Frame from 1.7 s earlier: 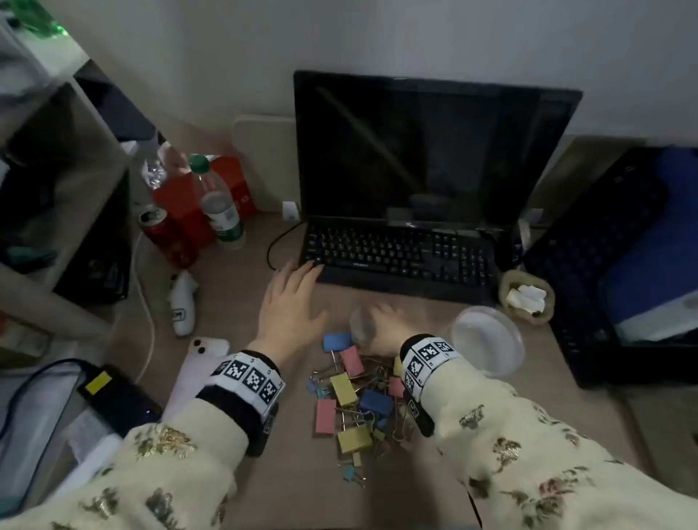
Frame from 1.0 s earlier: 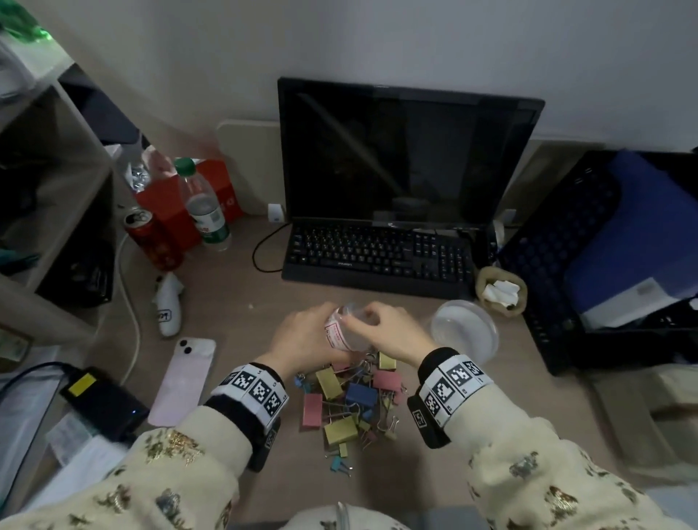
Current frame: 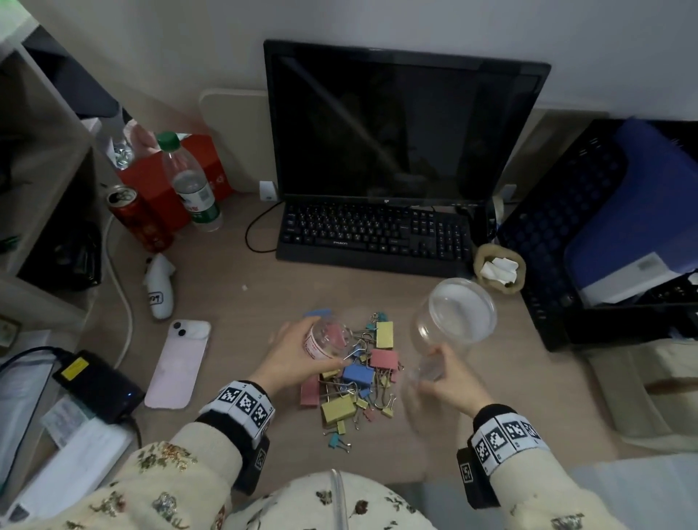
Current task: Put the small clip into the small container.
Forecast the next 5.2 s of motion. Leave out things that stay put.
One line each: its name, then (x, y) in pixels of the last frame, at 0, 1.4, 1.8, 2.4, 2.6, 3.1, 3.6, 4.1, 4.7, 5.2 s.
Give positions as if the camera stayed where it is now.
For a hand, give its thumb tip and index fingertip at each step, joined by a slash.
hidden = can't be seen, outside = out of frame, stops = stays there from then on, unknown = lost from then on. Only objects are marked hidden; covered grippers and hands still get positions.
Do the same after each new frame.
small clear container: (326, 340) (325, 358) (328, 365) (319, 363) (320, 363) (322, 360) (322, 356) (324, 357) (321, 357) (319, 363)
small yellow binder clip: (387, 411) (387, 411) (387, 411) (387, 411) (387, 411) (387, 411) (387, 411) (387, 411) (387, 411) (373, 392)
left hand: (348, 361)/(326, 318) (336, 387)/(325, 337) (340, 394)/(326, 342) (332, 393)/(316, 340) (331, 391)/(316, 340) (333, 387)/(318, 336) (335, 382)/(318, 333) (337, 385)/(321, 335) (338, 384)/(321, 337) (333, 392)/(318, 342)
right hand: (409, 382)/(424, 356) (398, 365)/(398, 349) (364, 365)/(359, 355) (365, 424)/(354, 401) (366, 417)/(354, 393) (363, 413)/(355, 381) (372, 409)/(367, 381) (373, 380)/(373, 377) (365, 399)/(360, 377) (368, 398)/(365, 394)

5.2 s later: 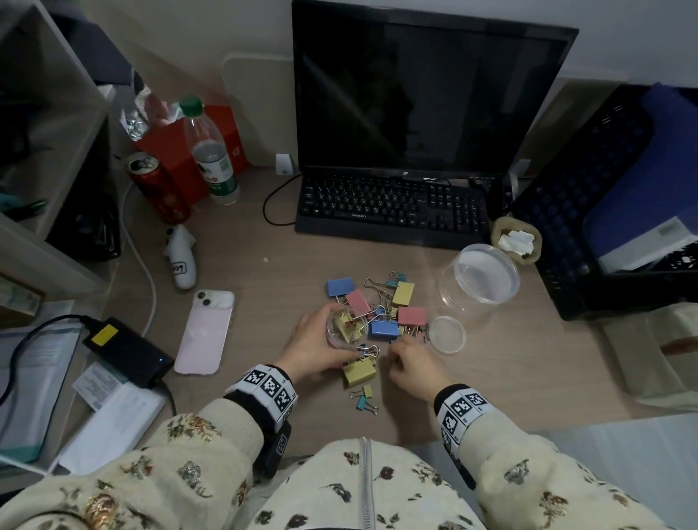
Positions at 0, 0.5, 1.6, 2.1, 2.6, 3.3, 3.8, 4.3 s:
small clear container: (346, 329) (347, 327) (345, 327) (353, 328) (320, 318) (302, 314) (300, 310) (312, 316)
small teal binder clip: (361, 403) (361, 403) (369, 390) (375, 309) (320, 321) (302, 317) (300, 313) (310, 320)
small yellow binder clip: (393, 344) (398, 330) hidden hidden hidden hidden hidden hidden
large yellow binder clip: (359, 370) (359, 370) (359, 370) (359, 370) (355, 364) (355, 335) (378, 302) (377, 313)
left hand: (361, 356)/(344, 310) (363, 354)/(346, 310) (357, 352)/(341, 307) (365, 354)/(353, 309) (341, 340)/(315, 298) (326, 333)/(297, 294) (322, 329)/(293, 293) (333, 338)/(304, 296)
right hand: (393, 363)/(390, 359) (382, 333)/(379, 322) (374, 392)/(368, 378) (376, 320)/(374, 304) (365, 378)/(351, 351) (353, 352)/(350, 322) (367, 310)/(374, 284) (362, 358)/(351, 331)

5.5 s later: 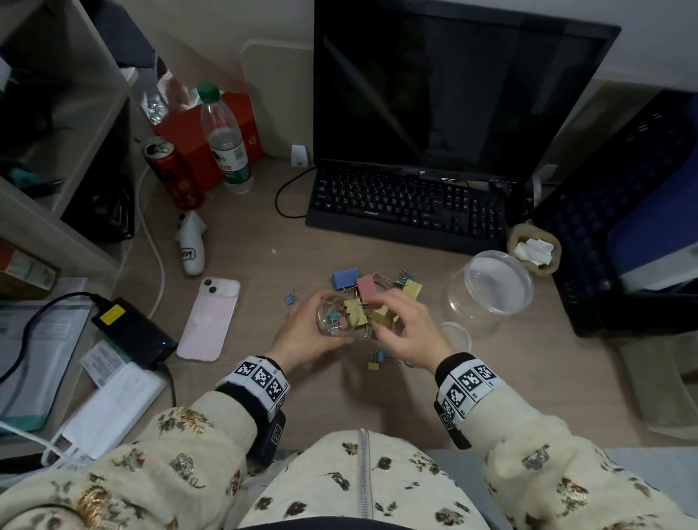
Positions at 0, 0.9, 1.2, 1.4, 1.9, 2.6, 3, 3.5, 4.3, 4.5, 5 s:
small clear container: (338, 316) (326, 317) (338, 319) (339, 319) (331, 320) (306, 293) (288, 280) (293, 281) (286, 283) (286, 288) (287, 295)
small yellow binder clip: (373, 366) (379, 346) (349, 314) hidden hidden hidden hidden hidden hidden hidden hidden
small blue binder clip: (381, 356) (381, 356) (381, 356) (381, 356) (380, 358) (302, 292) (285, 277) (289, 278) (283, 279) (282, 284) hidden
large pink binder clip: (325, 345) (325, 345) (325, 345) (325, 345) (325, 345) (325, 345) (319, 340) (327, 346) (367, 316) (377, 309) (377, 309)
left hand: (353, 340)/(336, 298) (343, 340)/(322, 297) (353, 345)/(340, 301) (350, 345)/(338, 299) (343, 348)/(329, 300) (323, 313)/(299, 275) (303, 297)/(279, 263) (308, 299)/(285, 264) (301, 299)/(277, 266) (300, 306)/(278, 272) (304, 315)/(286, 279)
right hand: (373, 321)/(364, 303) (381, 348)/(372, 347) (347, 315)/(342, 303) (367, 334)/(367, 321) (385, 369)/(382, 363) (347, 309)/(341, 299) (320, 344)/(315, 326) (328, 358)/(318, 328) (343, 331)/(327, 313) (337, 336)/(321, 320) (287, 291)/(291, 273)

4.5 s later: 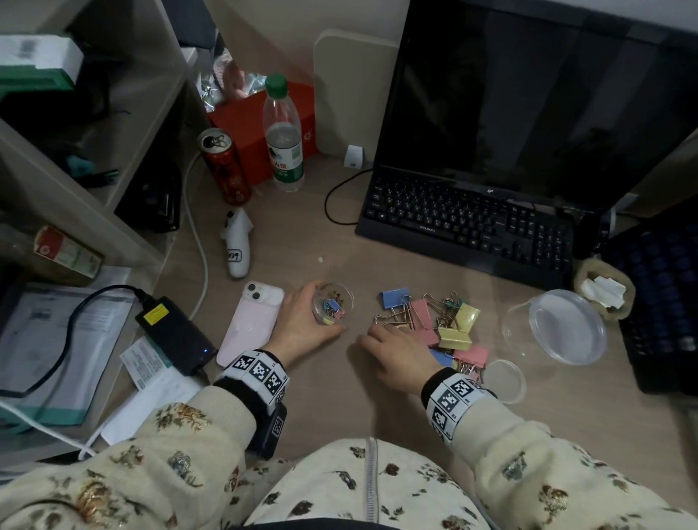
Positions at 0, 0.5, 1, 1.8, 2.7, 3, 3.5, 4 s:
small clear container: (333, 304) (334, 312) (302, 298) (354, 329) (403, 335) (404, 335) (427, 339) (411, 337)
small yellow binder clip: hidden hidden hidden hidden (473, 386) (477, 394) (465, 342) (407, 341)
left hand: (347, 327)/(325, 285) (350, 337)/(333, 293) (318, 319)/(298, 280) (370, 361)/(357, 310) (417, 366)/(404, 315) (417, 364)/(406, 315) (442, 371)/(433, 317) (429, 368)/(412, 317)
right hand: (382, 362)/(366, 341) (340, 313)/(344, 293) (345, 333)/(341, 313) (388, 325)/(385, 312) (463, 388)/(462, 364) (469, 392)/(470, 376) (466, 348)/(465, 338) (443, 394)/(437, 376)

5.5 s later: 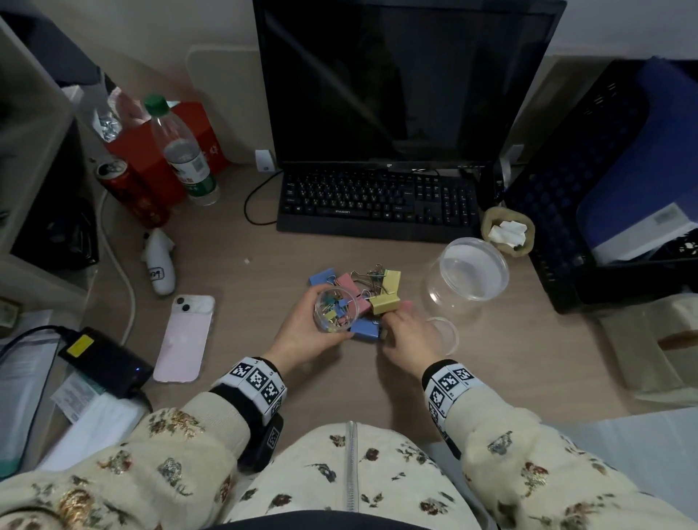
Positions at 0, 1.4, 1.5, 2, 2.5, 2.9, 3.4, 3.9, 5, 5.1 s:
small clear container: (335, 310) (348, 309) (348, 309) (348, 309) (355, 310) (354, 308) (340, 304) (354, 306) (364, 301) (359, 301)
small pink binder clip: hidden hidden hidden hidden hidden hidden hidden (396, 322) (377, 304) (370, 305)
large pink binder clip: (405, 308) (405, 308) (405, 308) (405, 308) (405, 308) (405, 310) (406, 312) (413, 352) (426, 370) (426, 370)
left hand: (352, 336)/(335, 291) (365, 333)/(348, 288) (365, 334)/(347, 288) (364, 334)/(346, 288) (370, 335)/(355, 289) (370, 332)/(353, 286) (358, 327)/(339, 286) (373, 330)/(352, 287) (382, 323)/(354, 278) (379, 322)/(353, 279)
right hand: (384, 340)/(382, 325) (414, 343)/(412, 331) (411, 345)/(411, 334) (418, 352)/(414, 340) (424, 316)/(424, 310) (397, 304)/(393, 290) (396, 318)/(415, 310) (404, 335)/(423, 342) (381, 296)/(384, 284) (392, 295)/(398, 292)

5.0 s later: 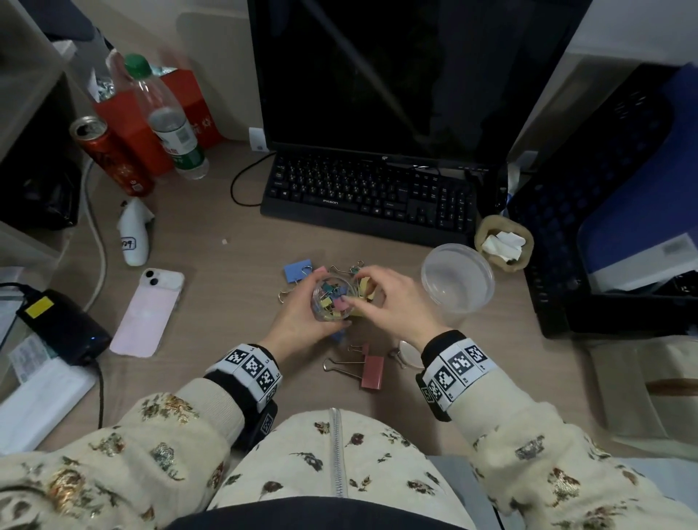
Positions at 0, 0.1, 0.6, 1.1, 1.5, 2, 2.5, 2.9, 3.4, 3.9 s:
small clear container: (334, 298) (328, 298) (326, 299) (335, 302) (334, 297) (332, 298) (330, 299) (329, 299) (314, 290) (295, 280)
small pink binder clip: (365, 350) (365, 350) (366, 345) (353, 290) (346, 306) (344, 307) (342, 307) (341, 306) hidden hidden
large yellow binder clip: (357, 304) (357, 304) (357, 304) (357, 304) (357, 304) (357, 304) (357, 304) (357, 304) (351, 306) (364, 317)
left hand: (349, 324)/(328, 273) (346, 322)/(326, 273) (346, 325)/(326, 276) (356, 326)/(333, 279) (350, 323)/(327, 273) (348, 325)/(327, 274) (347, 324)/(326, 274) (347, 324)/(326, 274) (336, 313)/(312, 275) (316, 300)/(288, 264)
right hand: (347, 296)/(354, 283) (360, 296)/(368, 294) (365, 357)/(364, 334) (355, 301)/(356, 282) (409, 361)/(389, 337) (396, 357)/(393, 338) (402, 345)/(400, 334) (388, 316)/(381, 307) (359, 283)/(347, 270) (359, 327)/(362, 301)

